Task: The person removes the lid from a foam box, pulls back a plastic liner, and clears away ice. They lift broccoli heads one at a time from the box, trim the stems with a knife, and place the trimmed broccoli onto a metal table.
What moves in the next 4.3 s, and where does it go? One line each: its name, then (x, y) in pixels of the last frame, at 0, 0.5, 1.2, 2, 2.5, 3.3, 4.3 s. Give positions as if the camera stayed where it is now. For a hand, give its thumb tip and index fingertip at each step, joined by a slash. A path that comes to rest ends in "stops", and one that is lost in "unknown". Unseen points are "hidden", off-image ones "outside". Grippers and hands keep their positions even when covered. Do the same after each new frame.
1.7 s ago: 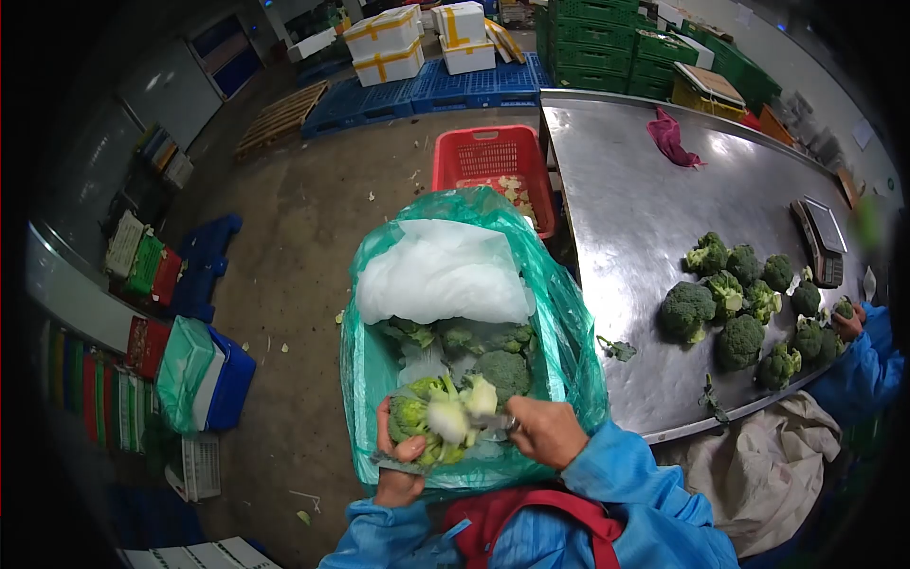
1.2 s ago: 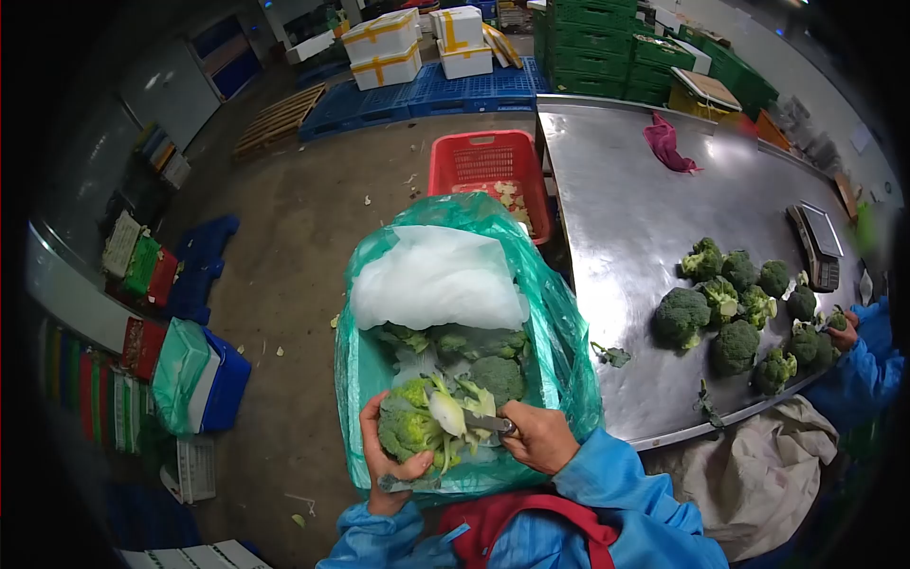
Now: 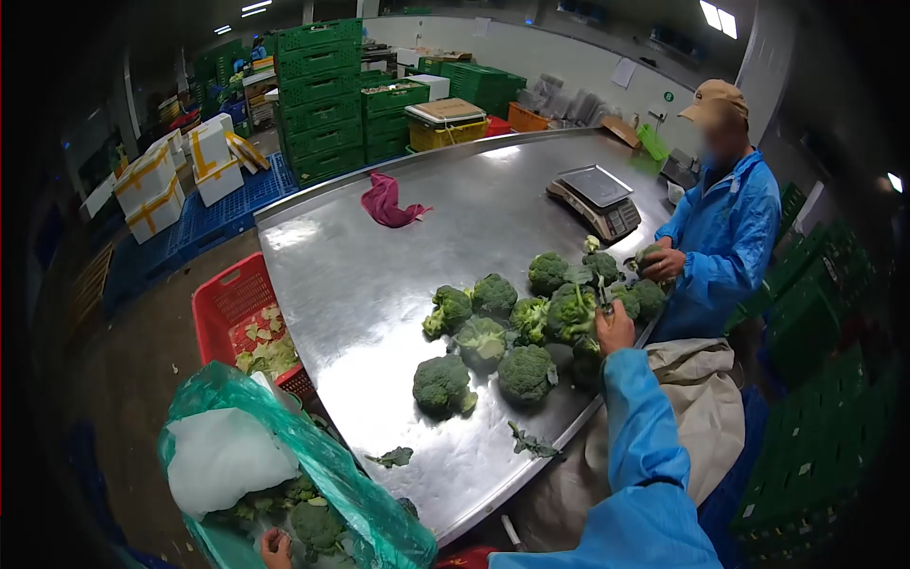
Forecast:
curved knife with wooden handle: (603, 296) (552, 360) (458, 457) (322, 517) (331, 515) outside outside
large broccoli head: (316, 523) (316, 523) (312, 517) (291, 550) (298, 550) (290, 565) outside
left hand: (285, 537)/(277, 530) (288, 554)/(280, 549) (330, 527)/(286, 510) outside/(258, 545) outside/(268, 550) outside/(264, 550) outside
right hand: (598, 311)/(608, 313) (622, 262)/(618, 271) (460, 491)/(464, 482) (318, 541)/(314, 523) (328, 543)/(320, 519) outside/(280, 558) outside

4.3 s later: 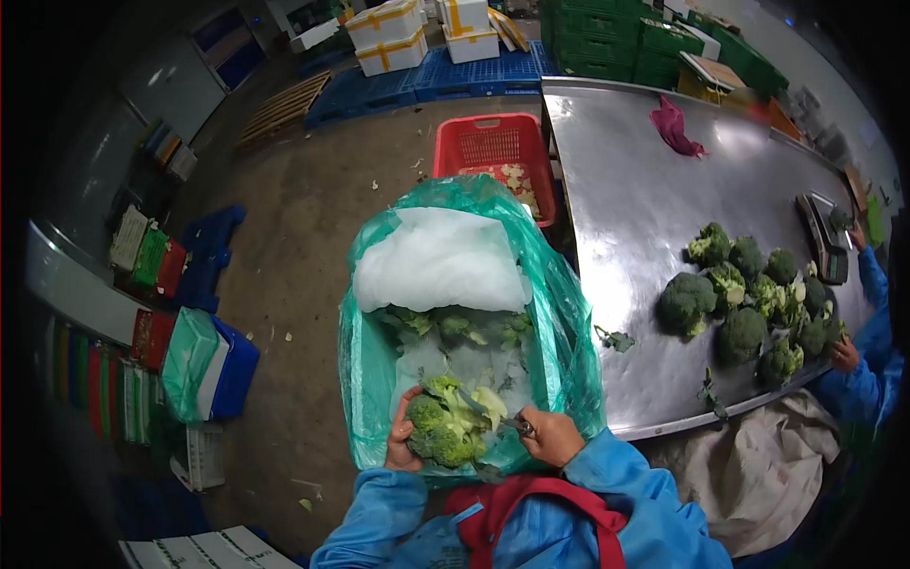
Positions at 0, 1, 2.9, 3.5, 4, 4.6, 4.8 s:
curved knife with wooden handle: (498, 417) (529, 378) (756, 339) (708, 343) (651, 359) (641, 391) (646, 397)
large broccoli head: (449, 424) (451, 410) (687, 382) (608, 362) (576, 352) (587, 359) (586, 371)
left hand: (408, 427)/(418, 386) (432, 427)/(417, 374) (660, 364)/(672, 376) (601, 363)/(587, 306) (571, 373)/(550, 315) (580, 376)/(571, 309) (578, 382)/(581, 321)
right hand: (525, 429)/(522, 418) (519, 402)/(509, 378) (714, 354)/(697, 332) (674, 371)/(649, 348) (627, 396)/(626, 384) (672, 409)/(679, 395) (685, 401)/(693, 395)

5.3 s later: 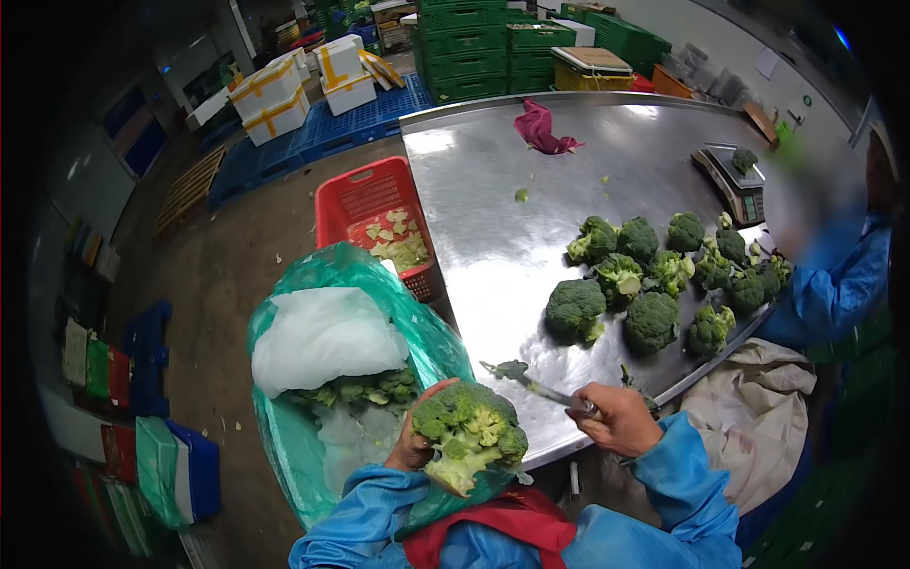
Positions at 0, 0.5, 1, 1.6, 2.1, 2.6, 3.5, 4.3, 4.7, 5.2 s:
curved knife with wooden handle: (552, 394) (555, 426) (595, 384) (630, 331) (753, 328) (725, 408) (564, 360) (505, 419) (502, 450) (353, 453)
large broccoli head: (468, 430) (489, 411) (529, 389) (608, 349) (710, 290) (751, 251) hidden hidden hidden hidden
broccoli head: hidden hidden hidden hidden hidden hidden (359, 395) (354, 406) (331, 415) (343, 458)
left hand: (422, 444)/(457, 383) (455, 429)/(473, 359) (516, 401)/(510, 344) (599, 357)/(598, 315) (706, 281)/(697, 258) (747, 251)/(733, 222) (361, 433)/(346, 420) (377, 422)/(331, 399) (335, 425)/(307, 409) (331, 476)/(313, 438)
right hand: (583, 421)/(580, 405) (604, 430)/(608, 417) (604, 413)/(608, 389) (646, 362)/(654, 349) (743, 322)/(749, 325) (710, 411)/(713, 414) (541, 406)/(545, 407) (488, 463)/(495, 465) (495, 469)/(502, 468) (394, 465)/(389, 452)

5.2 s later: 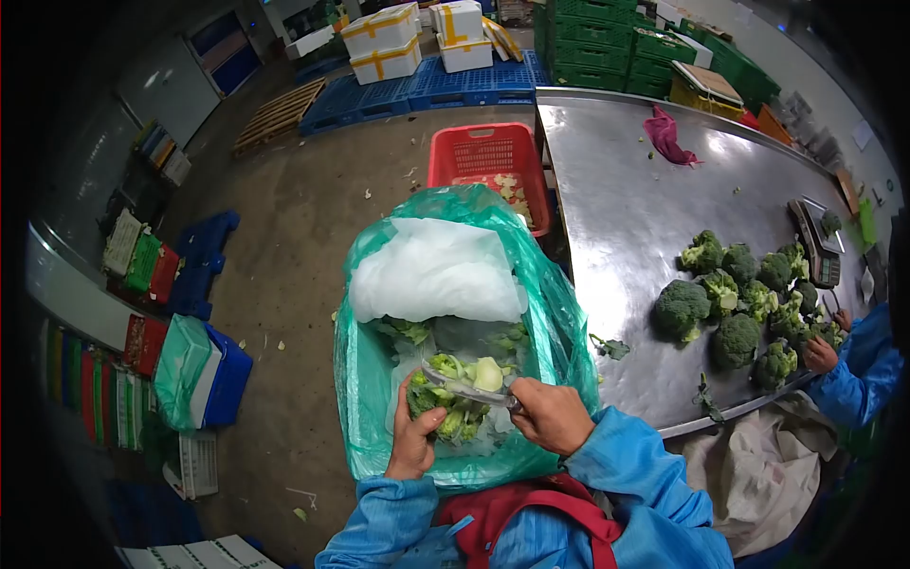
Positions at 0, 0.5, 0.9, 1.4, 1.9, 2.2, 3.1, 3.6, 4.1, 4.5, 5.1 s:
curved knife with wooden handle: (476, 393) (546, 379) (576, 367) (678, 339) (779, 333) (819, 328) hidden hidden (680, 345) (530, 376) (501, 398)
broccoli head: (452, 397) (455, 395) (474, 390) (626, 375) (695, 371) (798, 302) hidden hidden hidden hidden hidden
small broccoli head: hidden hidden hidden hidden hidden hidden hidden (499, 346) (476, 388) (481, 397) (471, 405)
left hand: (441, 414)/(424, 370) (447, 422)/(429, 363) (470, 422)/(447, 355) (585, 407)/(562, 326) (649, 374)/(634, 375) (566, 342)/(557, 337) (520, 341)/(487, 315) (511, 363)/(465, 333) (460, 396)/(450, 376) (433, 405)/(471, 381) (421, 409)/(459, 384)
right hand: (517, 412)/(520, 397) (559, 405)/(568, 392) (567, 396)/(568, 380) (657, 373)/(635, 364) (688, 365)/(676, 350) (805, 327)/(799, 318) (806, 345)/(808, 346) (735, 352)/(736, 352) (658, 384)/(660, 381) (526, 408)/(521, 376) (537, 423)/(538, 408)

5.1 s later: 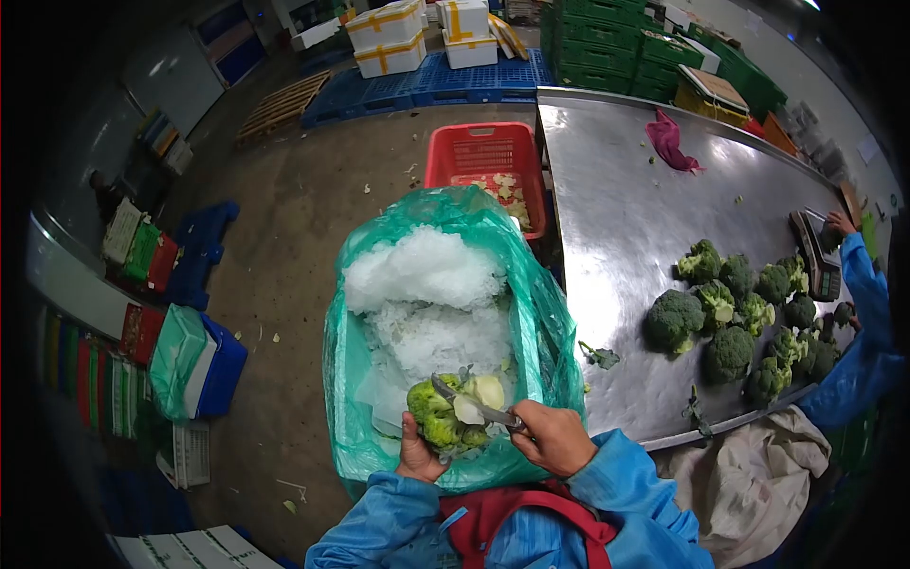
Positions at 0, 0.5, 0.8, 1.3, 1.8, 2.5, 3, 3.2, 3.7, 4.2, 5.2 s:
curved knife with wooden handle: (481, 407) (529, 389) (626, 353) hidden hidden (676, 342) (474, 348) (478, 348) (486, 367) (460, 374) (473, 366)
small broccoli head: (452, 411) (448, 421) (580, 392) hidden hidden hidden hidden hidden hidden hidden hidden
broccoli head: hidden hidden hidden hidden hidden (406, 416) (409, 420) (414, 416) (387, 415) (342, 387) (414, 418)
thin white liner sheet: (391, 387) (391, 387) (391, 387) (435, 397) (429, 370) (454, 351) (425, 366) (426, 364) (429, 364) (432, 356) (432, 356)
left hand: (401, 414)/(443, 389) (392, 420)/(442, 399) (465, 424)/(476, 397) (392, 378)/(387, 381) (389, 365)/(381, 356) (425, 325)/(428, 321) (409, 434)/(403, 394) (416, 437)/(412, 393) (394, 441)/(374, 399) (329, 405)/(331, 382) (406, 450)/(378, 390)
right hand: (516, 434)/(518, 419) (520, 419)/(518, 395) (616, 379)/(611, 362) (805, 325)/(802, 324) (803, 338)/(806, 345) (670, 342)/(665, 347) (459, 372)/(457, 367) (464, 369)/(462, 364) (475, 389)/(471, 384) (458, 414)/(456, 407) (468, 412)/(457, 397)

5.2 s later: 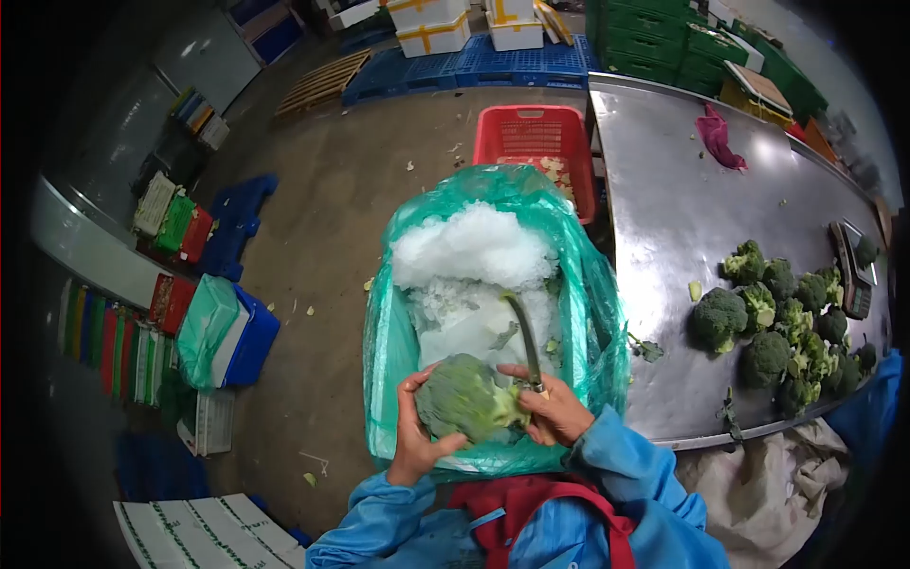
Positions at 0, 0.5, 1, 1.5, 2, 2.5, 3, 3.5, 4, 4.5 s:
curved knife with wooden handle: (529, 349) (746, 349) (679, 367) (593, 382) (501, 389) (470, 392) (512, 358) (589, 321) (814, 354) hidden
broccoli head: (469, 400) (707, 356) (842, 328) hidden hidden hidden hidden hidden hidden hidden
broccoli head: hidden hidden (472, 404) (489, 399) (445, 389) (453, 400) (442, 397) (546, 392) (789, 319) (832, 320)
left hand: (455, 432)/(428, 369) (492, 420)/(483, 409) (476, 407)/(473, 384) (494, 418)/(480, 379) (422, 397)/(426, 373) (425, 411)/(425, 382) (424, 417)/(405, 372) (490, 409)/(470, 352) (484, 426)/(471, 408) (525, 377)/(517, 376)
right hand: (521, 396)/(509, 380) (729, 376)/(713, 372) (852, 342)/(852, 350) (815, 359)/(817, 358) (523, 415)/(527, 407) (502, 418)/(508, 405) (510, 399)/(510, 381) (571, 372)/(547, 362) (802, 344)/(792, 348) (823, 332)/(819, 336)

